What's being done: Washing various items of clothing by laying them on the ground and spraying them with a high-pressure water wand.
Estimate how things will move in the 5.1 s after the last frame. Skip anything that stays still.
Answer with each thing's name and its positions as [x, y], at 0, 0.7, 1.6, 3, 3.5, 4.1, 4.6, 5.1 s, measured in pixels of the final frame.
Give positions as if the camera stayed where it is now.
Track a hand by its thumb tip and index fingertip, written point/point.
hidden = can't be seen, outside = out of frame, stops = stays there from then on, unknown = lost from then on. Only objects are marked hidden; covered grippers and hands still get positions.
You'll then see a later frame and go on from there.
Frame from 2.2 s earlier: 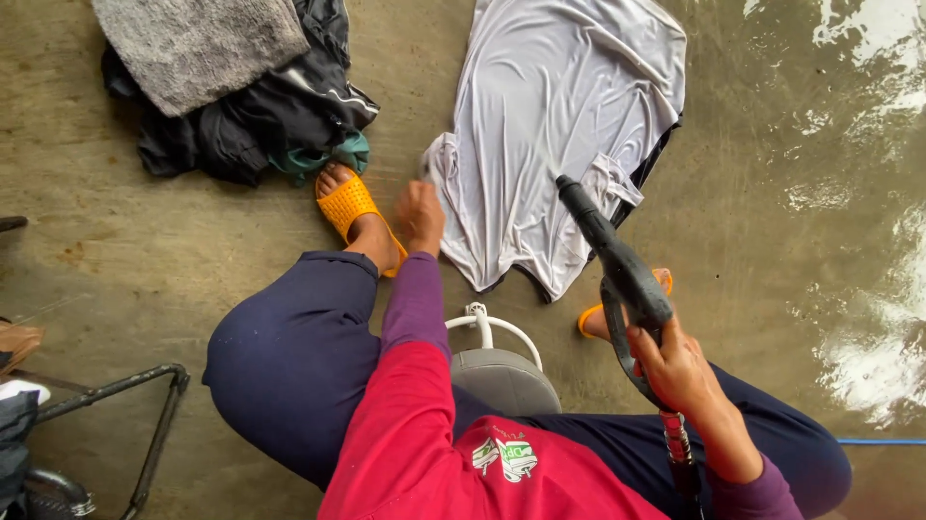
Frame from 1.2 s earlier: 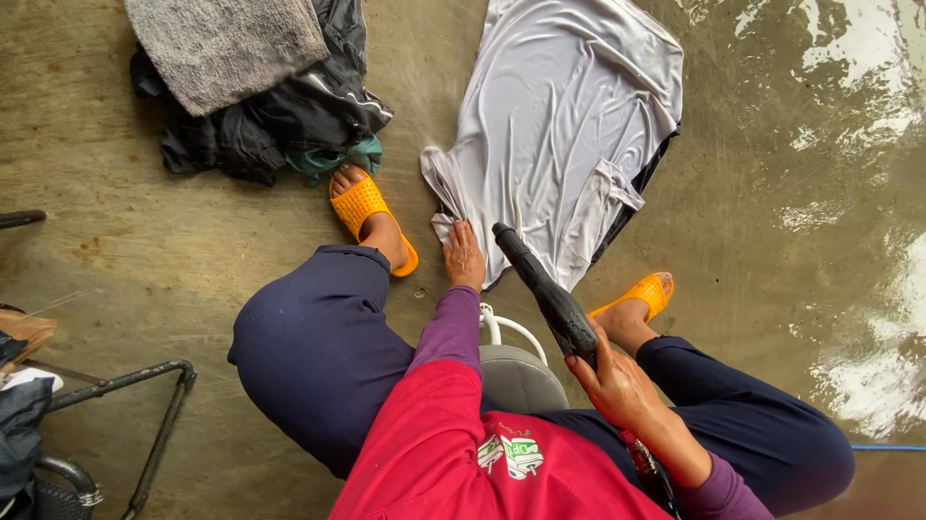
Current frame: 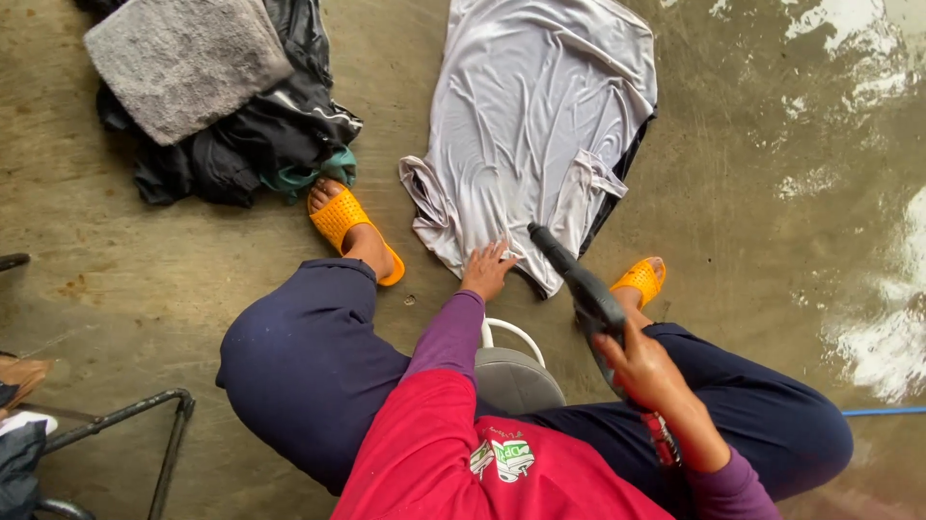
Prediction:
black and white T-shirt: [532, 130] [543, 131] [533, 151] stops
black pressure washer spray gun: [587, 292] [679, 279] [715, 226] [638, 238] [643, 195] [606, 190] [558, 139] [626, 170]
left hand: [501, 280]/[515, 253] [519, 254]/[521, 258] [514, 302]/[515, 303] [517, 296]/[518, 301] [518, 299]/[519, 300] [518, 296]/[519, 301] [515, 297]/[520, 300] [520, 285]/[517, 293]
right hand: [599, 338]/[614, 313] [672, 324]/[684, 337] [715, 274]/[722, 281] [644, 283]/[663, 272] [646, 254]/[665, 248] [617, 251]/[631, 233] [572, 197]/[590, 187] [628, 224]/[642, 224]

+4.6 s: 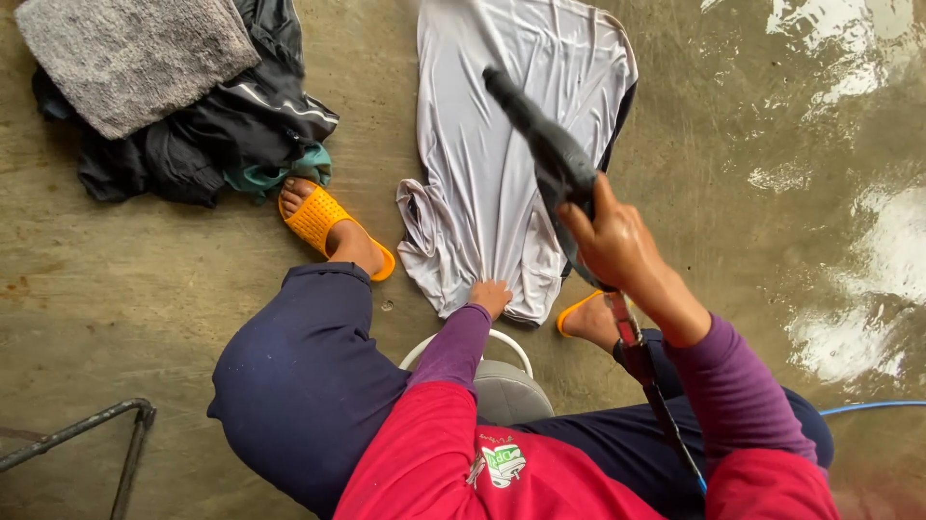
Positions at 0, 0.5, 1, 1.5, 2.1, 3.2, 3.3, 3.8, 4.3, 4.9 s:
black and white T-shirt: [514, 152] [514, 154] [506, 143] [495, 148] [512, 109] [572, 204] [579, 204] [560, 140] outside [505, 68]
black pressure washer spray gun: [551, 150] [620, 185] [616, 261] [728, 212] [646, 280] [646, 324] [646, 324] [646, 324] [646, 324] [635, 305]
left hand: [498, 298]/[502, 301] [502, 286]/[499, 293] [499, 284]/[498, 289] [487, 313]/[480, 308] [529, 195]/[531, 203] [524, 276]/[518, 246] [511, 272]/[519, 245] [424, 40]/[455, 19] unknown
right hand: [564, 213]/[582, 201] [620, 241]/[633, 241] [624, 297]/[635, 297] [708, 250]/[718, 253] [625, 272]/[642, 260] outside outside [879, 217]/[895, 203] outside [575, 304]/[619, 275]

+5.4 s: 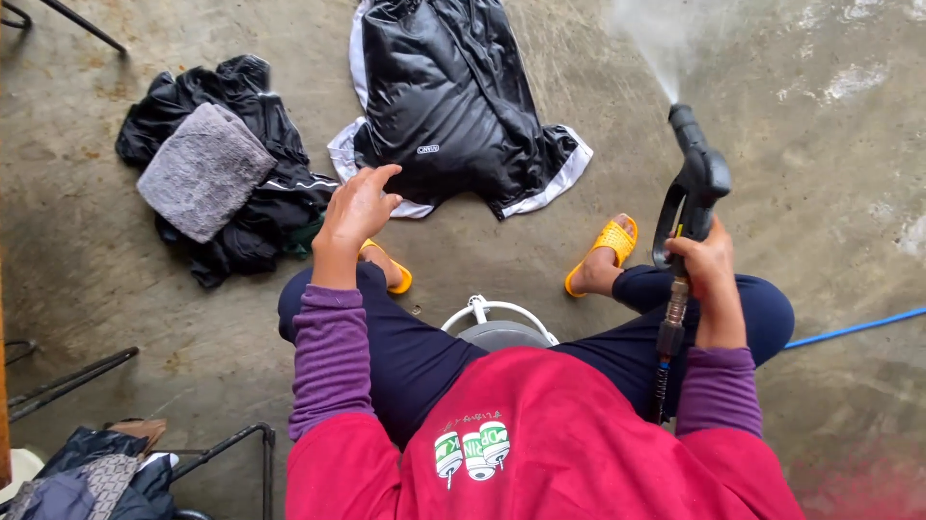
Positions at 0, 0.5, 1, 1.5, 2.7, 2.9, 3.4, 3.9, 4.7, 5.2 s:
black and white T-shirt: [449, 104] [449, 104] [449, 104] [449, 104] [434, 92] [429, 91] [453, 112] [461, 129] stops
black pressure washer spray gun: [700, 170] [596, 237] [631, 241] [597, 251] [635, 217] [630, 218] [626, 195] [564, 219] [550, 242] [461, 241]
left hand: [396, 201]/[399, 170] [399, 217]/[400, 185] [412, 218]/[413, 187] [503, 225]/[502, 224] [526, 167]/[519, 148] [542, 166]/[528, 151] [559, 243]/[543, 249] [555, 263]/[551, 259] [533, 249]/[542, 238] [545, 266]/[548, 244]
right hand: [667, 244]/[683, 225] [594, 273]/[617, 243] [639, 279]/[658, 248] [616, 304]/[634, 271] [665, 286]/[670, 286] [658, 283]/[667, 275] [649, 260]/[662, 253] [600, 282]/[613, 271] [593, 292]/[601, 253] [523, 291]/[517, 242]

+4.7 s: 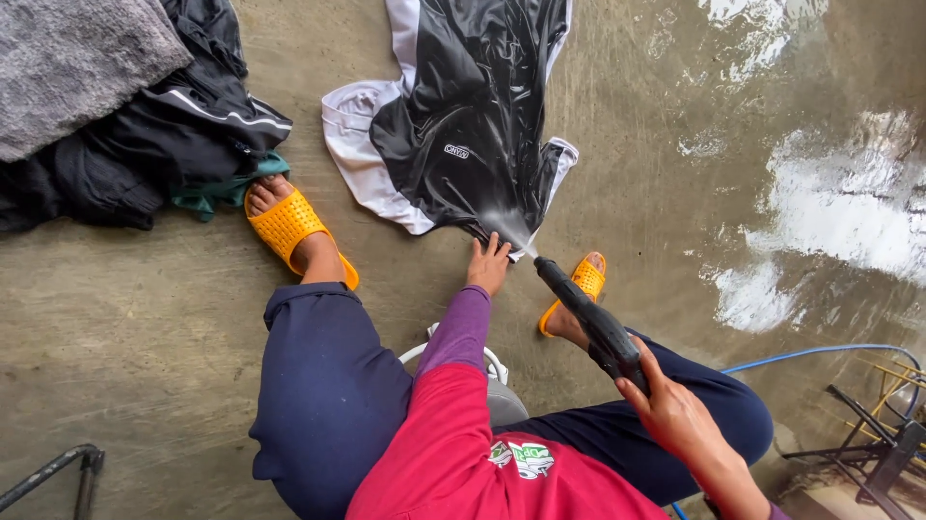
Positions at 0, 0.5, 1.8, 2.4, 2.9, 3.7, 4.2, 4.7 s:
black and white T-shirt: [470, 108] [470, 107] [465, 117] [471, 122] [475, 122] [467, 123] [475, 124] [472, 129]
black pressure washer spray gun: [596, 324] [520, 309] [588, 286] [595, 255] [578, 250] [513, 290] [595, 297] [669, 204]
left hand: [500, 268]/[510, 256] [507, 288]/[512, 263] [517, 300]/[502, 282] [507, 271]/[501, 267] [470, 251]/[459, 208] [471, 253]/[463, 229] [484, 265]/[500, 252] [490, 296]/[497, 261]
right hand: [619, 385]/[629, 337] [557, 378]/[560, 314] [606, 354]/[610, 332] [617, 321]/[622, 309] [603, 321]/[609, 298] [546, 353]/[552, 306] [613, 352]/[618, 342] [666, 262]/[674, 261]

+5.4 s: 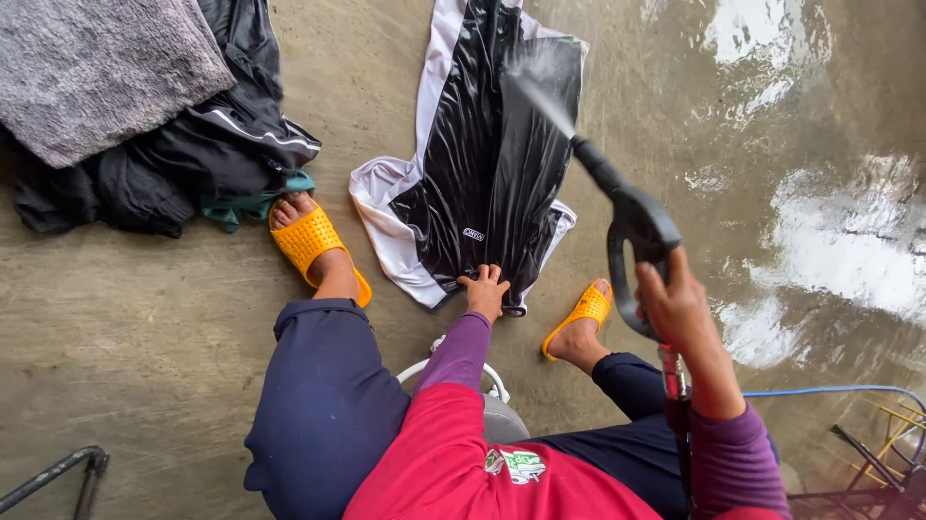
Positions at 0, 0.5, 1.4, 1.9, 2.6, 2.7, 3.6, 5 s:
black and white T-shirt: [488, 155] [487, 160] [492, 164] [489, 163] [489, 159] [488, 159] [491, 167] [492, 178]
black pressure washer spray gun: [634, 211] [573, 298] [563, 277] [593, 201] [623, 197] [651, 194] [648, 284] [579, 336]
left hand: [498, 315]/[503, 286] [503, 319]/[506, 291] [501, 323]/[506, 298] [502, 326]/[506, 300] [501, 324]/[505, 300] [501, 323]/[505, 301] [499, 323]/[511, 300] [497, 312]/[514, 304]
right hand: [635, 267]/[646, 261] [593, 348]/[600, 329] [584, 337]/[594, 319] [610, 267]/[623, 259] [630, 260]/[644, 253] [652, 262]/[666, 258] [657, 329]/[660, 326] [607, 392]/[612, 374]

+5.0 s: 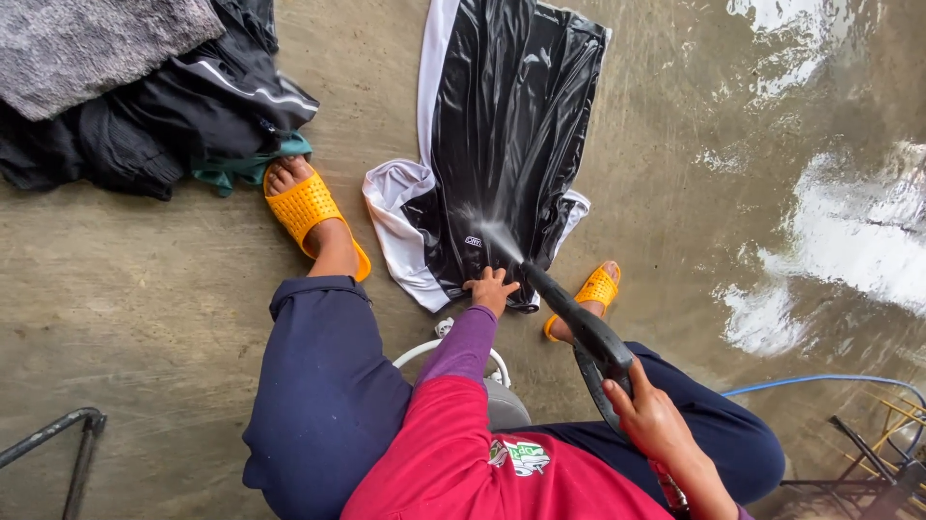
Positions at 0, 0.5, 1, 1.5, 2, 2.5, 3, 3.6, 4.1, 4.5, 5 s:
black pressure washer spray gun: [583, 325] [593, 315] [559, 317] [605, 299] [618, 304] [672, 278] [669, 264] [618, 252] [591, 268] [601, 228] [591, 269]
left hand: [499, 292]/[517, 285] [500, 292]/[517, 285] [500, 291]/[516, 288] [501, 292]/[519, 286] [501, 292]/[519, 286] [501, 298]/[520, 287] [517, 265]/[529, 247] [515, 301]/[522, 261] [515, 299]/[522, 262] [464, 209]/[453, 179] [468, 220]/[469, 203]
right hand: [608, 385]/[614, 365] [609, 382]/[617, 366] [587, 373]/[594, 342] [619, 369]/[622, 362] [638, 364]/[642, 361] [679, 342]/[685, 340] [680, 326]/[684, 326] [631, 310]/[645, 310] [614, 328]/[629, 326] [617, 296]/[629, 290] [607, 333]/[627, 293]

